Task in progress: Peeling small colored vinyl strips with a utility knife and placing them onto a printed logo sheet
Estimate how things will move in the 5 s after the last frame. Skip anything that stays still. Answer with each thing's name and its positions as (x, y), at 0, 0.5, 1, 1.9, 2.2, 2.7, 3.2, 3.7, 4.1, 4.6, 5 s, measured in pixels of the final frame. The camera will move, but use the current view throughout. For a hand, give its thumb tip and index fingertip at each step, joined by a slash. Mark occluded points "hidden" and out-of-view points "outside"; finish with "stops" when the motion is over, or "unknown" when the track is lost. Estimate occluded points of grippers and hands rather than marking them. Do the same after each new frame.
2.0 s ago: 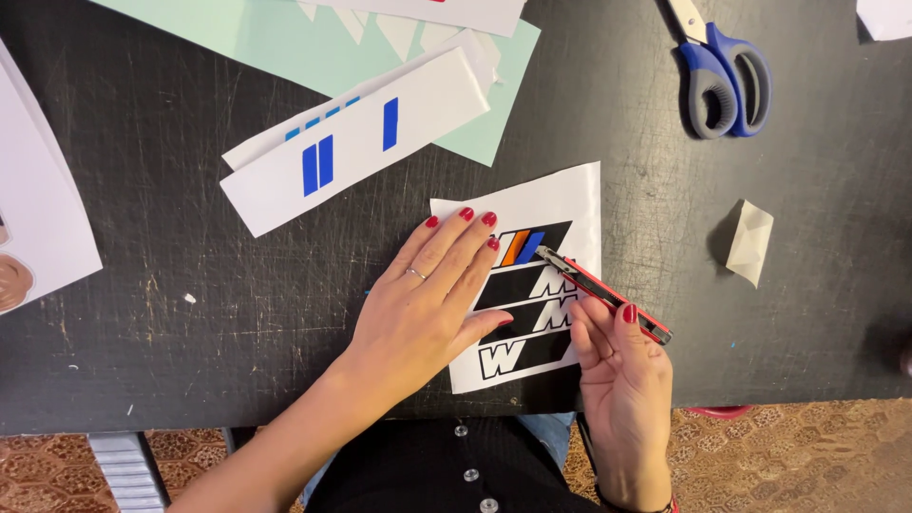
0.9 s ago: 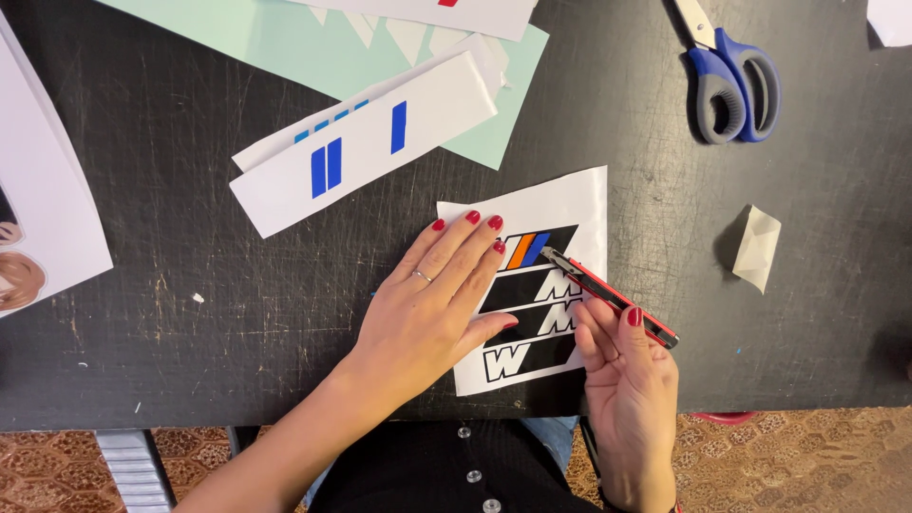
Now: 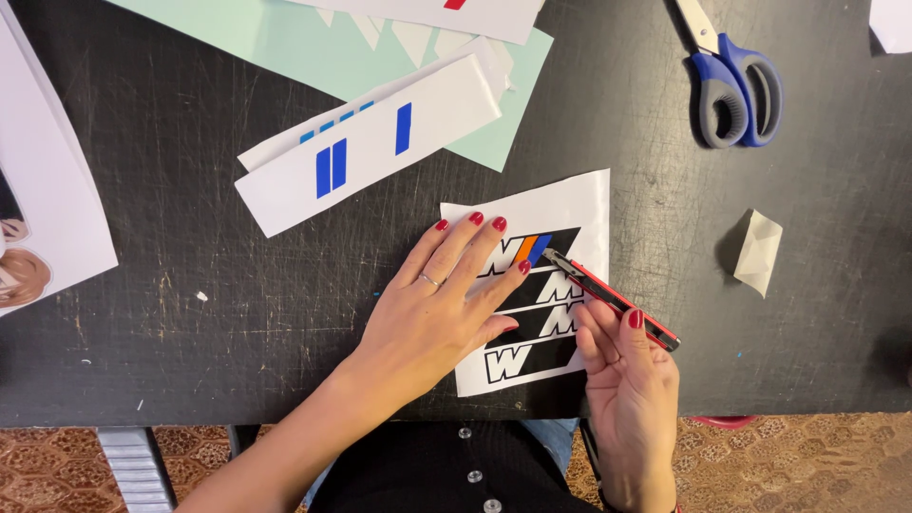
red and black utility knife: (613, 299) (613, 299) (616, 297) (737, 339) (677, 313) (616, 331) (609, 326) (620, 327) (596, 294) (603, 254) (592, 275)
left hand: (518, 319)/(519, 263) (514, 316)/(525, 259) (512, 313)/(525, 260) (511, 309)/(520, 261) (515, 314)/(517, 258) (516, 311)/(505, 240) (516, 310)/(506, 239) (516, 312)/(506, 239) stops
right hand: (633, 315)/(602, 311) (633, 316)/(601, 312) (636, 313)/(606, 310) (756, 338)/(719, 339) (686, 319)/(682, 306) (611, 319)/(624, 335) (605, 315)/(618, 325) (624, 319)/(631, 323) (569, 303)/(559, 300) (587, 263)/(554, 248) (578, 283)/(543, 282)

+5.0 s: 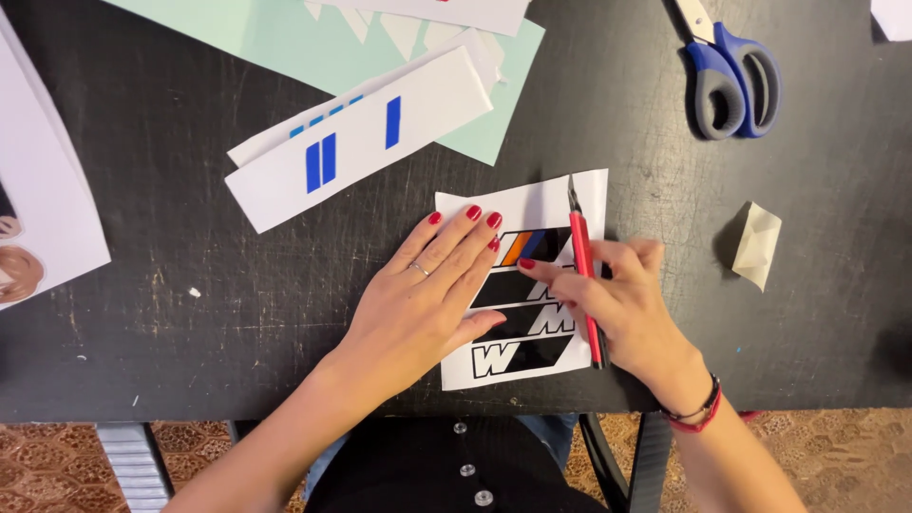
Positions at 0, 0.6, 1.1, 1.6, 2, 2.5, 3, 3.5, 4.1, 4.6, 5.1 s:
red and black utility knife: (584, 271) (627, 247) (725, 202) (723, 215) (534, 178) (509, 182) (505, 182) (502, 178) (505, 181) (495, 201) (550, 196)
white backing strip with dark blue stripes: (359, 141) (359, 141) (355, 132) (289, 55) (281, 65) stops
white backing strip with light blue stripes: (351, 101) (351, 101) (351, 101) (371, 116) (406, 157) (414, 148) stops
light blue vinyl piece: (356, 98) (356, 98) (356, 98) (356, 98) (356, 98) (356, 98) (356, 98) (356, 98) (356, 98) (392, 159) (428, 162)
left hand: (506, 315)/(495, 242) (506, 318)/(495, 246) (361, 180)/(312, 98) (322, 133)/(313, 42) (362, 188)/(354, 162) (358, 191)/(360, 176) (352, 189)/(362, 175) (349, 188)/(363, 173) (345, 188)/(363, 172) (347, 191)/(381, 162) (348, 195)/(357, 150)
right hand: (571, 279)/(536, 278) (596, 243)/(577, 230) (759, 213)/(709, 159) (734, 215)/(722, 163) (560, 177)/(518, 191) (535, 189)/(499, 179) (531, 183)/(483, 187) (527, 179)/(484, 187) (531, 185)/(499, 192) (507, 204)/(485, 196) (589, 202)/(547, 211)

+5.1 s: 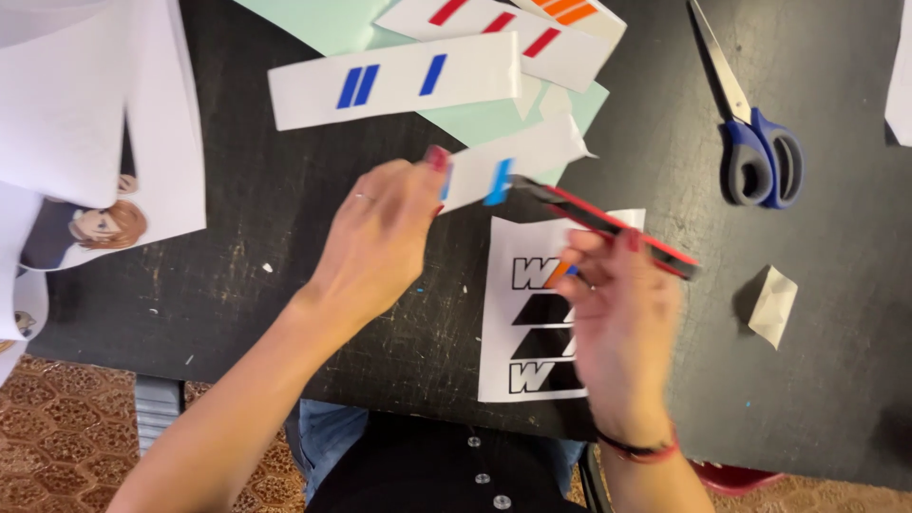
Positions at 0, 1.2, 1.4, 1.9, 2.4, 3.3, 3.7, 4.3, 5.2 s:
red and black utility knife: (604, 225) (649, 334) stops
white backing strip with light blue stripes: (484, 170) (464, 173) stops
light blue vinyl piece: (499, 182) (586, 281) (583, 278) stops
left hand: (428, 199)/(446, 162) (555, 342)/(549, 249) (554, 342)/(552, 247) (555, 341)/(554, 248) (556, 338)/(553, 248) (556, 336)/(555, 254) (556, 336)/(555, 256) (557, 335)/(555, 265) (558, 332)/(574, 270)
right hand: (640, 235)/(600, 238) (668, 350)/(644, 341) (667, 348)/(645, 337) stops

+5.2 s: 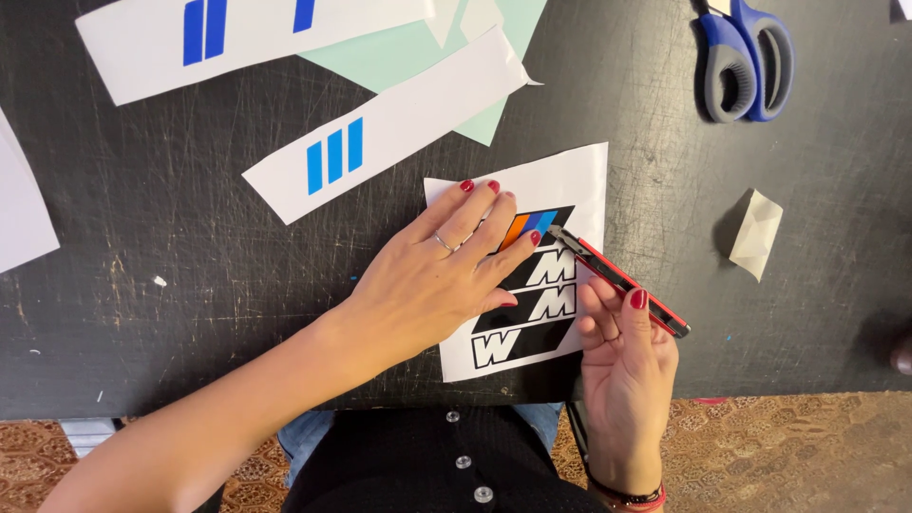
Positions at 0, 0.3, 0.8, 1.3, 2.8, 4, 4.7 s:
red and black utility knife: (620, 281) (637, 272) (677, 302) (657, 298) (651, 299) (745, 270) (748, 231)
left hand: (521, 301)/(530, 230) (519, 297)/(530, 229) (521, 301)/(518, 210) (535, 290)/(555, 201) (491, 259)/(539, 234) (490, 245)/(487, 226) (275, 45)/(287, 30)
right hand: (638, 295)/(614, 288) (655, 292)/(627, 278) (696, 315)/(697, 309) (670, 326)/(673, 312) (666, 333)/(668, 321) (780, 286)/(752, 287) (779, 249)/(769, 236)

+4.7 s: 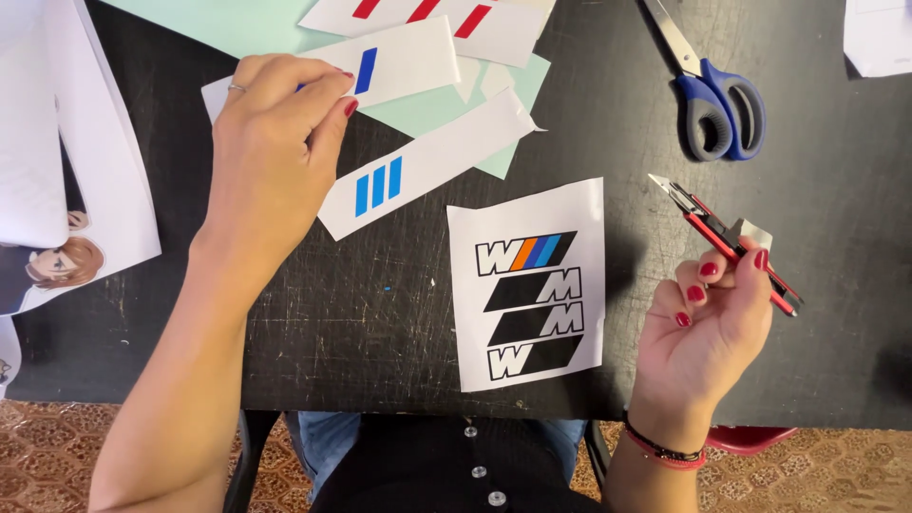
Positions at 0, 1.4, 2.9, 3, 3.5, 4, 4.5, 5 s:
red and black utility knife: (725, 244) (607, 92) (656, 94) (660, 93) (630, 50) (545, 43) (546, 50) (541, 50)
white backing strip with dark blue stripes: (332, 80) (328, 99) (328, 99) (328, 99) (355, 121) (346, 129) stops
white backing strip with red stripes: hidden (442, 9) (416, 24) (428, 19) (429, 21) (439, 28) stops
left hand: (342, 98)/(351, 88) (449, 32)/(468, 30) (349, 26)/outside (350, 17)/outside (430, 126)/(413, 100) (426, 49)/(433, 45) stops
right hand: (753, 257)/(744, 248) (634, 113)/(613, 93) (687, 104)/(671, 112) (703, 108)/(678, 111) (672, 59)/(649, 54) (585, 49)/(568, 48) (574, 55)/(565, 54) (571, 53)/(558, 58)

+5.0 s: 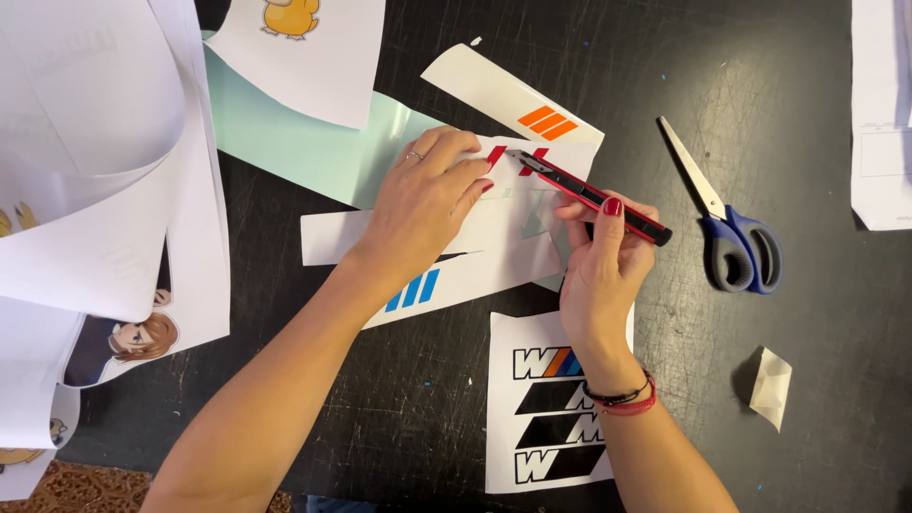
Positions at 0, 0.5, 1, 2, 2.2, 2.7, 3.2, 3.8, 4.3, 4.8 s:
red and black utility knife: (589, 194) (586, 193) (620, 179) (700, 318) (651, 341) (540, 344) (598, 352) (540, 345) (544, 342) (624, 365)
white backing strip with light blue stripes: (460, 276) (460, 276) (460, 276) (431, 315) (412, 349) (410, 355) stops
white backing strip with red stripes: (496, 161) (496, 161) (503, 164) (496, 183) stops
red vinyl piece: (494, 157) (495, 154) (515, 138) (586, 346) (523, 368) (424, 382) (490, 369) (424, 374) (418, 372) hidden
left hand: (488, 176)/(483, 169) (489, 176)/(492, 155) (489, 183)/(490, 103) (445, 408)/(439, 377) (420, 438)/(415, 412) (396, 423)/(394, 414) (416, 379)/(443, 361) (423, 382)/(407, 392) (436, 381)/(434, 357) (445, 370)/(445, 340)
right hand: (616, 202)/(602, 199) (609, 201)/(598, 192) (660, 198)/(633, 187) (761, 339)/(719, 364) (695, 347)/(666, 384) (567, 339)/(558, 369) (627, 355)/(623, 371) (567, 343)/(555, 374) (569, 342)/(561, 356) (653, 382)/(630, 373)

